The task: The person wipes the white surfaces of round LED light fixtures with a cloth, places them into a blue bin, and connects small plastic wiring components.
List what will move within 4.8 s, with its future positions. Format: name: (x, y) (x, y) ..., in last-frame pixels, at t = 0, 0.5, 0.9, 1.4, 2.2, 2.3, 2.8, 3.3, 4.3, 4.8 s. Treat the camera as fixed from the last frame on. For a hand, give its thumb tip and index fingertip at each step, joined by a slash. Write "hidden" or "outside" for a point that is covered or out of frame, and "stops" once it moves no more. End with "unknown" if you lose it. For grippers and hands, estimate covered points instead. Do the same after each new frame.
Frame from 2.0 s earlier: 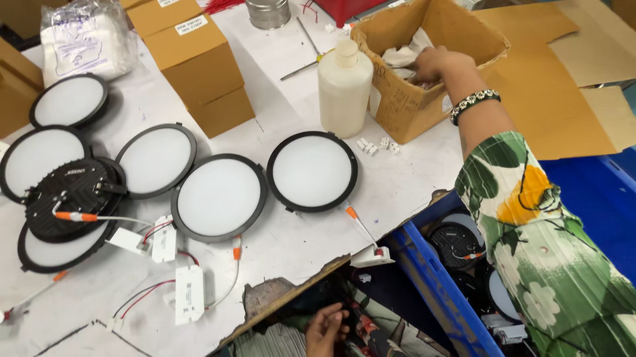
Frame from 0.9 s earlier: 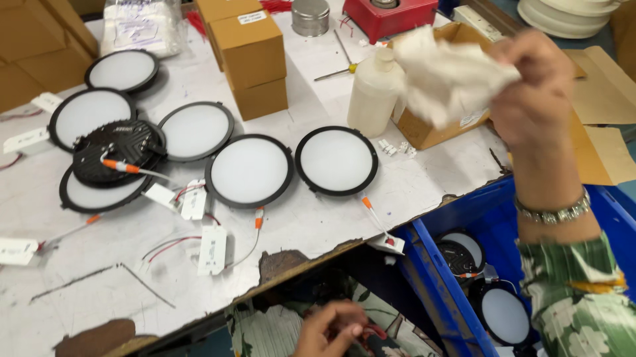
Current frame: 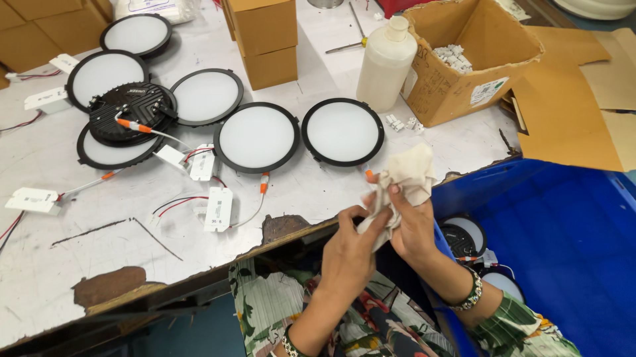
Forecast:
white cleaning cloth: (402, 183) (423, 48) (401, 61) (399, 72) (426, 38) (409, 36) (413, 71) (430, 122) (385, 173) (397, 193)
white plastic bottle: (386, 66) (394, 67) (388, 67) (384, 78) (393, 52) (382, 61) (383, 66) stops
round black-rimmed LED light: (343, 132) (343, 132) (343, 132) (343, 132) (343, 132) (343, 132) (343, 132) (343, 132) (334, 166) (335, 166)
left hand: (368, 242)/(388, 209) (315, 203)/(306, 186) (323, 202)/(313, 187) (323, 207)/(317, 193) (323, 207)/(316, 198) (323, 208)/(317, 198) (323, 207)/(317, 199) (319, 201)/(312, 192) (313, 175)/(288, 166) (309, 169)/(291, 166)
right hand: (395, 188)/(389, 171) (430, 20)/(432, 5) (379, 79)/(411, 30) (376, 98)/(393, 60) (384, 72)/(423, 30) (376, 74)/(411, 24) (411, 23)/(412, 18) (453, 75)/(423, 79) (374, 141)/(367, 127) (389, 165)/(373, 154)

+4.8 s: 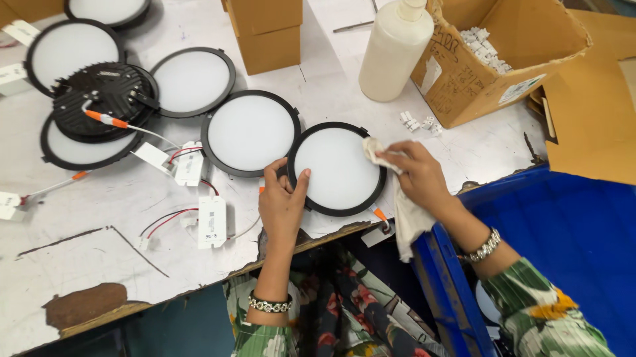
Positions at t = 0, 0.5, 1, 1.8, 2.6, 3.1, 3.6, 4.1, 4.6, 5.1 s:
white cleaning cloth: (404, 198) (400, 199) (402, 189) (319, 124) (392, 183) (294, 174) (372, 215) (353, 218) (364, 215) (381, 225)
left hand: (307, 171)/(286, 165) (306, 172)/(284, 165) (303, 174)/(281, 167) (307, 179)/(283, 163) (309, 176)/(278, 161) (275, 169)/(253, 154) (276, 170)/(274, 155) (257, 173)/(259, 154) (258, 171)/(259, 154) (300, 174)/(291, 160)
right hand: (396, 166)/(379, 153) (399, 177)/(376, 166) (385, 146)/(367, 136) (331, 135)/(314, 128) (381, 141)/(362, 127) (316, 175)/(290, 176) (398, 212)/(358, 210) (310, 178)/(289, 183) (329, 179)/(307, 185) (366, 199)/(332, 192)

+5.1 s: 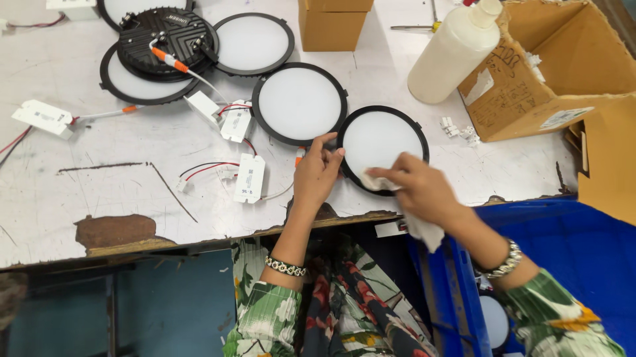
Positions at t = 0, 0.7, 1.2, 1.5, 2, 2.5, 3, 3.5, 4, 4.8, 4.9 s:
white cleaning cloth: (412, 213) (433, 200) (474, 64) (400, 164) (389, 164) (363, 186) (422, 189) (357, 186) (381, 197) (418, 208) (404, 217)
left hand: (343, 150)/(334, 136) (342, 152)/(332, 138) (342, 153)/(331, 139) (343, 152)/(332, 138) (342, 153)/(332, 137) (333, 155)/(329, 137) (340, 152)/(332, 137) (333, 155)/(330, 135) (348, 169)/(330, 129) (347, 161)/(325, 135) (348, 162)/(327, 137)
right hand: (401, 186)/(371, 174) (436, 159)/(416, 145) (507, 36)/(514, 21) (413, 134)/(406, 114) (378, 159)/(380, 123) (363, 189)/(345, 161) (429, 162)/(406, 143) (367, 183)/(344, 165) (382, 174)/(356, 157) (433, 200)/(416, 175) (417, 214)/(399, 189)

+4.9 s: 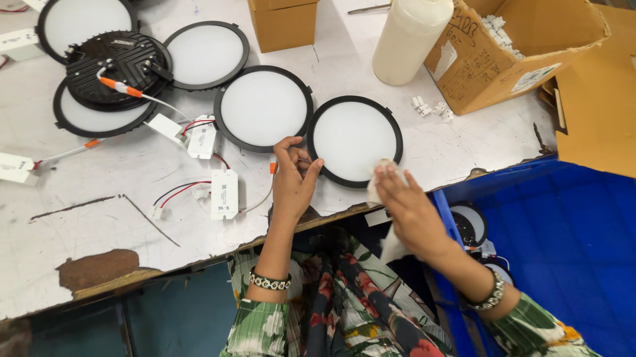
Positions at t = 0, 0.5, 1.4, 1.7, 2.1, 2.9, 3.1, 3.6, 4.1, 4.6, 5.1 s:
white cleaning cloth: (386, 208) (323, 276) (342, 337) (342, 326) (341, 296) (339, 275) (343, 271) (364, 264) (430, 185) (395, 80) (345, 148)
round black-rimmed LED light: (355, 141) (350, 136) (274, 193) outside outside outside outside stops
round black-rimmed LED light: (263, 109) (263, 109) (263, 109) (263, 109) (263, 109) (263, 109) (263, 109) (279, 100) (349, 124) (342, 124) (350, 126)
left hand: (322, 161)/(297, 139) (332, 157)/(303, 154) (198, 272)/(203, 228) outside outside outside (172, 137)/(152, 121) (289, 147)/(296, 127) (337, 172)/(335, 156) (329, 147)/(289, 119) (330, 150)/(294, 120)
right hand: (398, 203)/(377, 181) (347, 277)/(316, 277) (359, 319)/(326, 334) (355, 309)/(327, 317) (353, 280)/(324, 280) (350, 257)/(321, 253) (350, 257)/(321, 253) (367, 247)/(338, 240) (427, 163)/(408, 151) (409, 62)/(404, 42) (325, 123)/(311, 98)

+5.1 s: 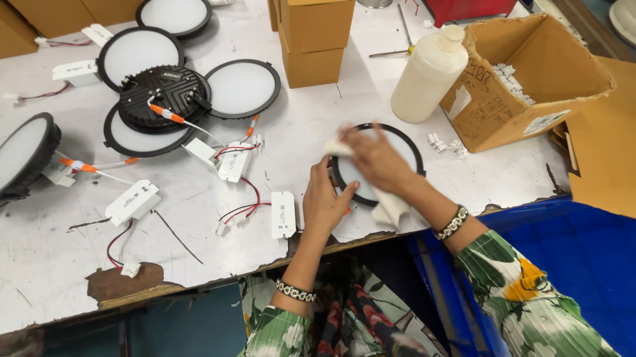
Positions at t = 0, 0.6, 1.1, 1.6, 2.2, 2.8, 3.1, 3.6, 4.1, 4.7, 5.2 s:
white cleaning cloth: (373, 183) (371, 194) (409, 189) (386, 177) (378, 187) (412, 184) (366, 208) (400, 187) (407, 186) (398, 185) (408, 188)
round black-rimmed LED light: (378, 164) (387, 168) (380, 173) (386, 175) (387, 174) (383, 177) (387, 174) (384, 176) stops
left hand: (359, 185)/(327, 156) (361, 186)/(346, 178) (356, 184)/(335, 163) (356, 185)/(336, 162) (357, 185)/(336, 162) (356, 184)/(339, 162) (350, 183)/(337, 158) stops
right hand: (354, 160)/(343, 137) (354, 182)/(342, 157) (406, 180)/(406, 157) (372, 154)/(371, 131) (365, 166)/(361, 145) (404, 170)/(404, 150) (354, 194)/(349, 168) (386, 166)/(384, 147) (397, 174)/(393, 154) (387, 169)/(383, 150) (399, 173)/(393, 153)

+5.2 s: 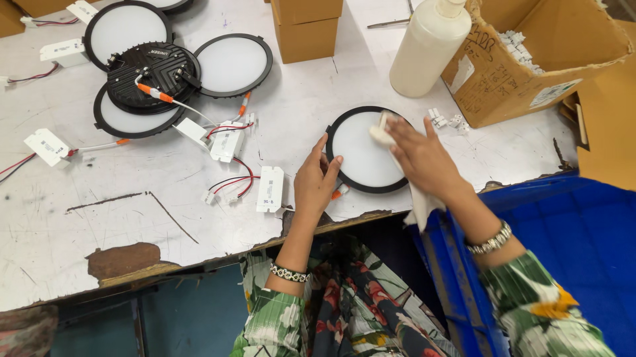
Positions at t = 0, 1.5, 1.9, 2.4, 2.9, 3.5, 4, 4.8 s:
white cleaning cloth: (402, 164) (421, 159) (381, 202) (427, 177) (430, 173) (432, 163) (373, 200) (417, 174)
right hand: (393, 148)/(387, 127) (413, 141)/(409, 118) (390, 220)/(382, 192) (426, 171)/(423, 147) (421, 145)/(412, 125) (423, 141)/(417, 119) (382, 219)/(369, 195) (423, 173)/(407, 153)

